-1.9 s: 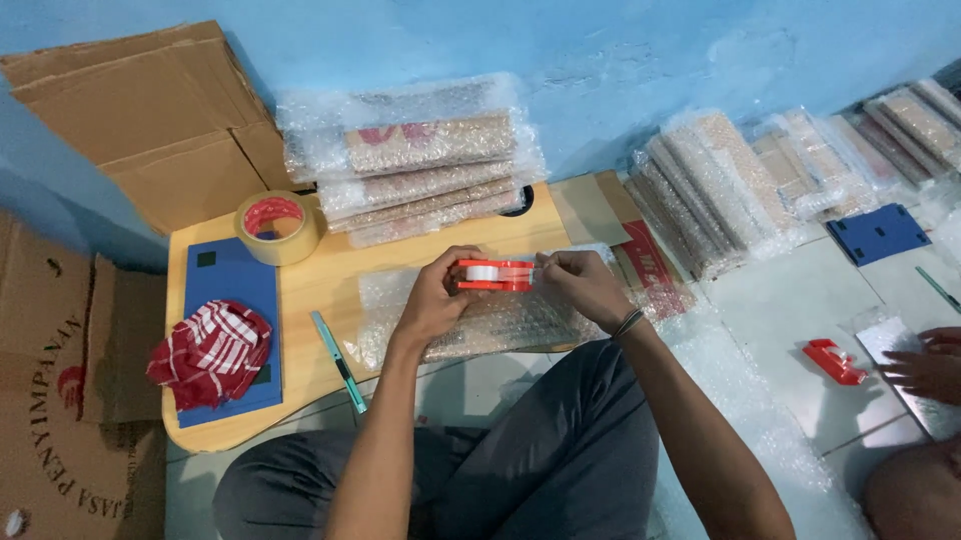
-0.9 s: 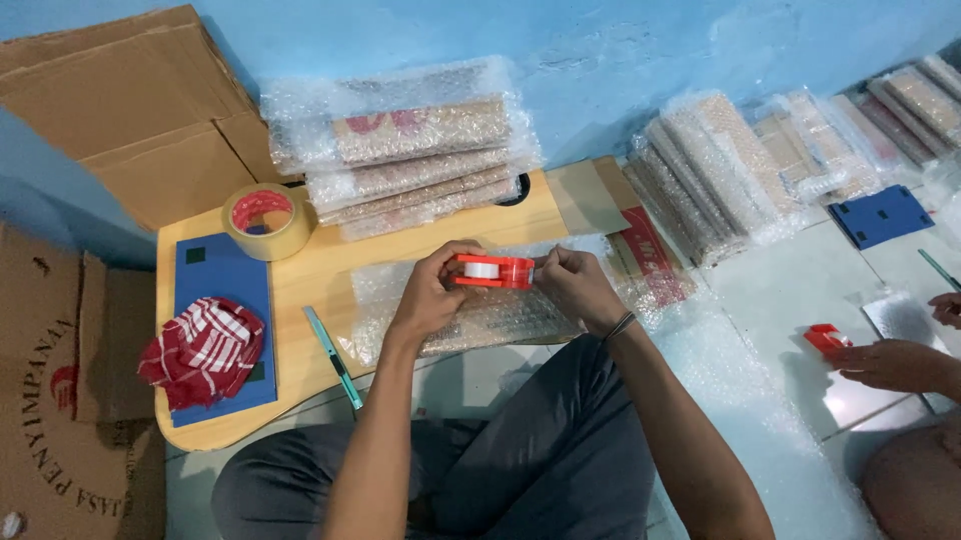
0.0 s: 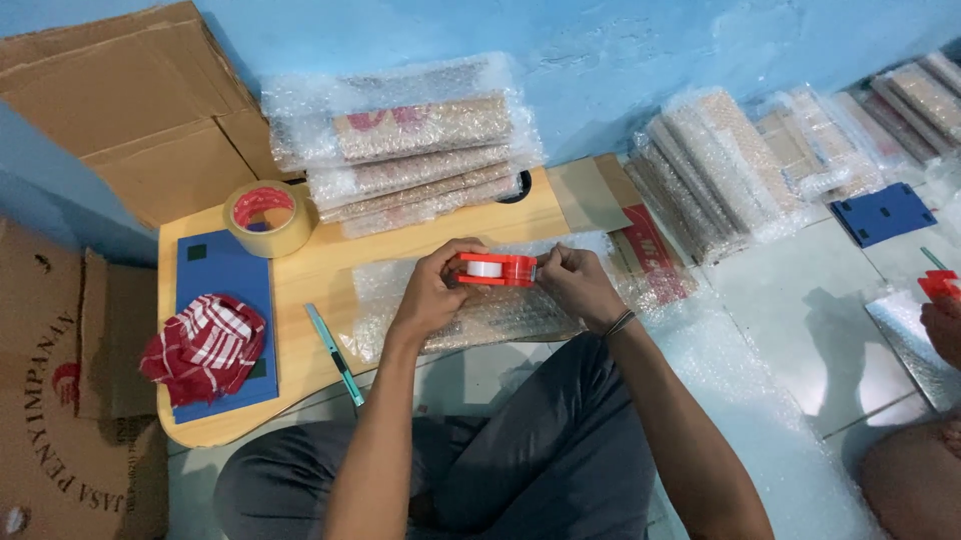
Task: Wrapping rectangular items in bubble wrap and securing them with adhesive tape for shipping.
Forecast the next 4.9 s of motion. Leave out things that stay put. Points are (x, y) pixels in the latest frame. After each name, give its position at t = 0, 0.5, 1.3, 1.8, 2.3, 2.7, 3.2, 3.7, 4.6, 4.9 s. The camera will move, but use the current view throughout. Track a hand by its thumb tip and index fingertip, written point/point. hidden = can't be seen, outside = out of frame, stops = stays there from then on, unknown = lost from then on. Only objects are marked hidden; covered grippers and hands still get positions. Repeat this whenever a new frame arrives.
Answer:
red tape dispenser: (497, 270) (473, 250) (316, 271) stops
left hand: (493, 293)/(484, 251) (478, 274)/(458, 233) (340, 291)/(282, 262) (515, 272)/(513, 268) (462, 251)/(461, 258) (460, 268)/(458, 276) (466, 286)/(464, 282) (463, 284)/(462, 280) (460, 271)/(445, 265) (462, 273)/(445, 268)
right hand: (546, 257)/(544, 282) (544, 267)/(537, 270) (521, 313)/(525, 273) (516, 315)/(519, 278) (506, 294)/(510, 254) (495, 300)/(495, 276) stops

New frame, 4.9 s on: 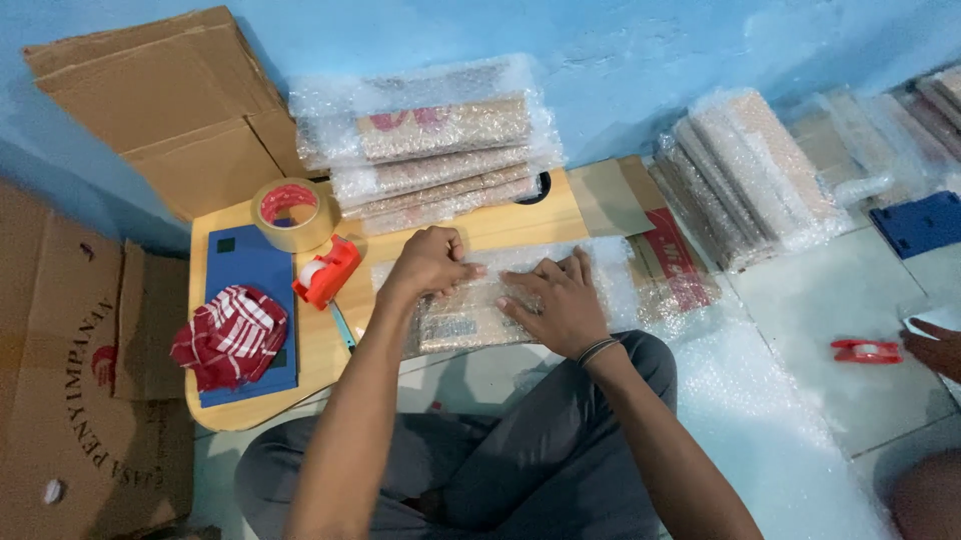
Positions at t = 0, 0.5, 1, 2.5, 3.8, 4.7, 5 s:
red tape dispenser: (326, 272) (326, 272) (328, 265) (502, 251) stops
left hand: (474, 274)/(458, 269) (476, 286)/(461, 274) (335, 279)/(285, 253) (494, 268)/(492, 234) (497, 268)/(489, 236) (500, 279)/(494, 240) (502, 278)/(495, 240)
right hand: (505, 305)/(508, 279) (509, 303)/(512, 272) (512, 299)/(535, 245) (553, 246)/(564, 236) (555, 247)/(558, 259) (546, 254)/(553, 262) (548, 252)/(553, 264)

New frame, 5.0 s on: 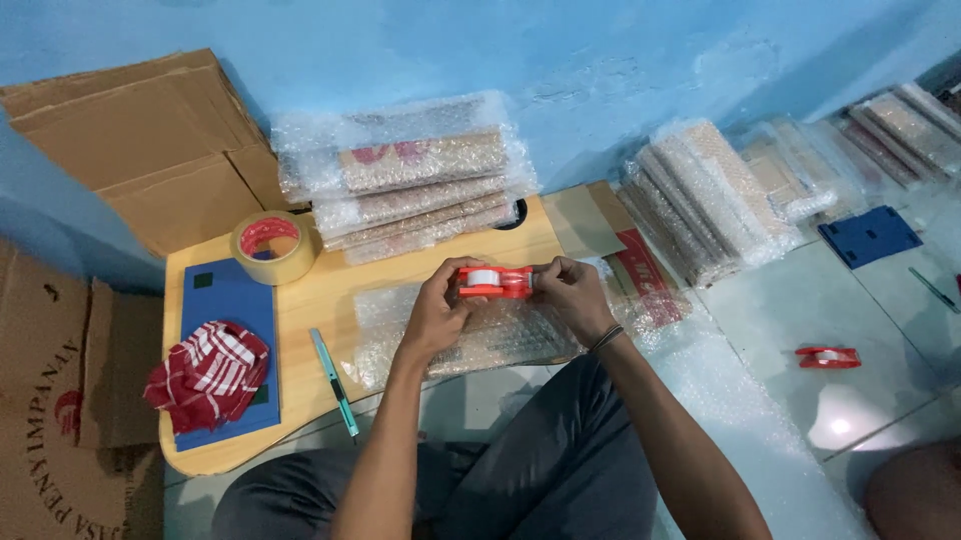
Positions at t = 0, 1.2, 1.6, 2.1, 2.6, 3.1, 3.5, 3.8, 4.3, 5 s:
red tape dispenser: (494, 282) (427, 237) (299, 311) (307, 302) stops
left hand: (491, 303)/(482, 266) (436, 262)/(401, 236) (326, 333)/(278, 310) (464, 291)/(461, 269) (515, 284)/(517, 281) (506, 298)/(507, 298) (512, 294)/(511, 300) (508, 294)/(511, 298) (512, 291)/(513, 294) (508, 290)/(498, 282)
right hand: (532, 276)/(538, 287) (515, 316)/(532, 281) (514, 317)/(531, 289) (515, 320)/(527, 287) (516, 321)/(530, 285) (529, 309)/(530, 285) (535, 295)/(538, 275) (529, 303)/(536, 274) (527, 312)/(540, 268) (524, 314)/(541, 272)

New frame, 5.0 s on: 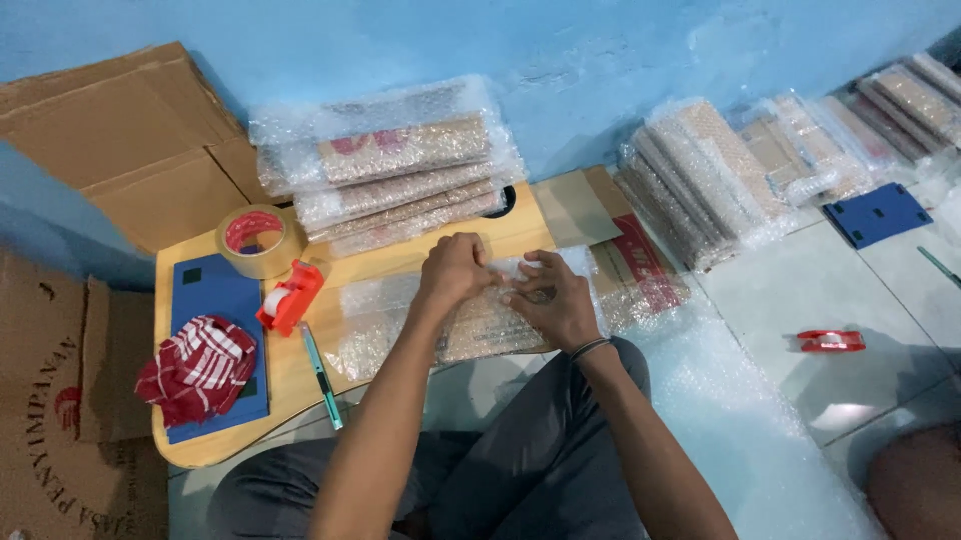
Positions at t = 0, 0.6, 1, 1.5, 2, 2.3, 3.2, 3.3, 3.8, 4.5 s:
bubble-wrapped cardboard package: (467, 310) (468, 311) (472, 315) (469, 338) (468, 369) (478, 386) (473, 416) (472, 417) (466, 421) (441, 358)
left hand: (493, 279)/(483, 272) (480, 279)/(466, 276) (355, 367)/(349, 377) (414, 368)/(414, 374) (415, 380)/(417, 370) (421, 386)/(424, 370) (417, 426)/(420, 401) (418, 429)/(414, 393) (416, 389)/(415, 377) (403, 321)/(408, 310)
right hand: (508, 303)/(524, 261) (509, 292)/(518, 268) (524, 296)/(531, 278) (507, 385)/(521, 342) (523, 370)/(526, 342) (487, 285)/(481, 274) (494, 347)/(512, 289) (499, 351)/(520, 296) (506, 377)/(496, 334) (462, 307)/(443, 294)

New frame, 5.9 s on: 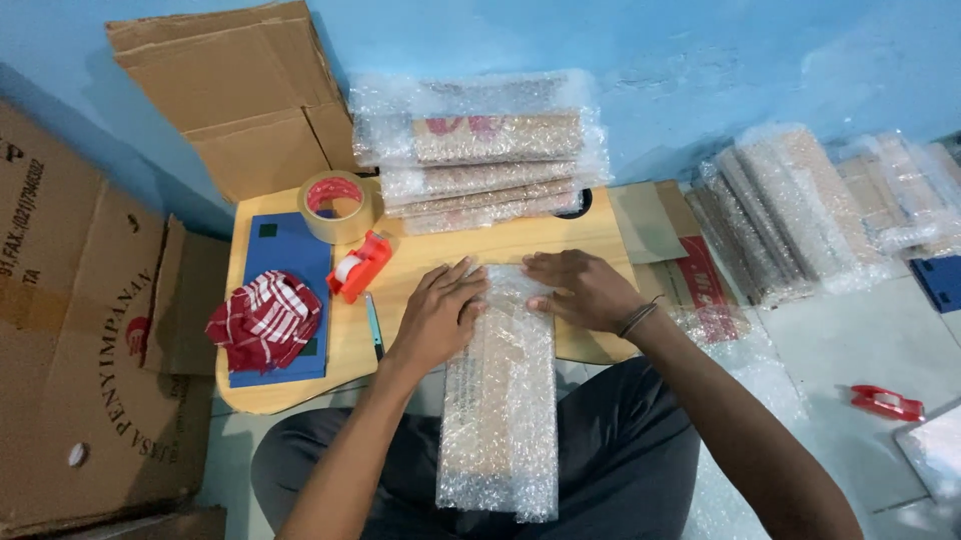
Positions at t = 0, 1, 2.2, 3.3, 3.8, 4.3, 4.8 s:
red tape dispenser: (359, 266) (359, 266) (359, 266) (359, 266) (366, 259) (524, 212) (542, 250)
left hand: (482, 301)/(487, 284) (480, 301)/(486, 282) (477, 297)/(484, 279) (432, 281)/(431, 248) (358, 286)/(339, 260) (523, 246)/(498, 221) (522, 276)/(518, 235)
right hand: (532, 298)/(522, 271) (543, 291)/(533, 248) (520, 308)/(520, 273) (523, 310)/(510, 277) (520, 309)/(510, 278) (519, 311)/(508, 275) (534, 329)/(522, 294)

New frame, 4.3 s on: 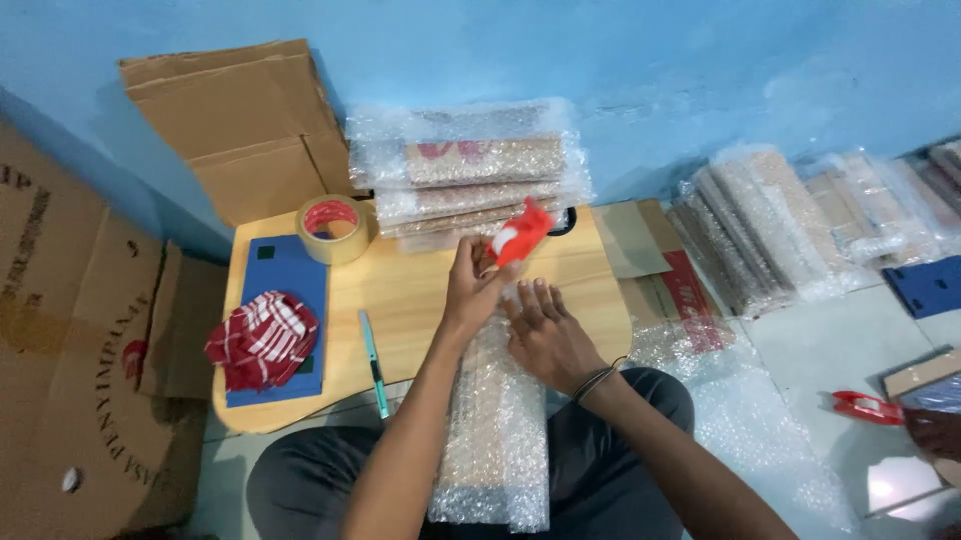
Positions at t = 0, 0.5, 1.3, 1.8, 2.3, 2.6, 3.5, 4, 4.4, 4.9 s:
red tape dispenser: (518, 235) (536, 272) (532, 283) (540, 282) (544, 285) (544, 287) (547, 291) (550, 292) (552, 291) (538, 278)
left hand: (517, 268)/(493, 245) (517, 298)/(513, 258) (519, 305)/(531, 269) (511, 304)/(532, 268) (516, 303)/(533, 271) (527, 302)/(536, 269) (533, 309)/(539, 277) (537, 310)/(540, 278) (538, 311)/(542, 278) (530, 299)/(530, 264)
right hand: (514, 332)/(503, 297) (529, 349)/(517, 315) (562, 286)/(563, 282) (582, 281)/(578, 283) (587, 286)/(589, 294) (585, 288)/(590, 296) (590, 296)/(594, 300) (592, 297)/(596, 302) (594, 295)/(599, 301) (606, 287)/(615, 300)

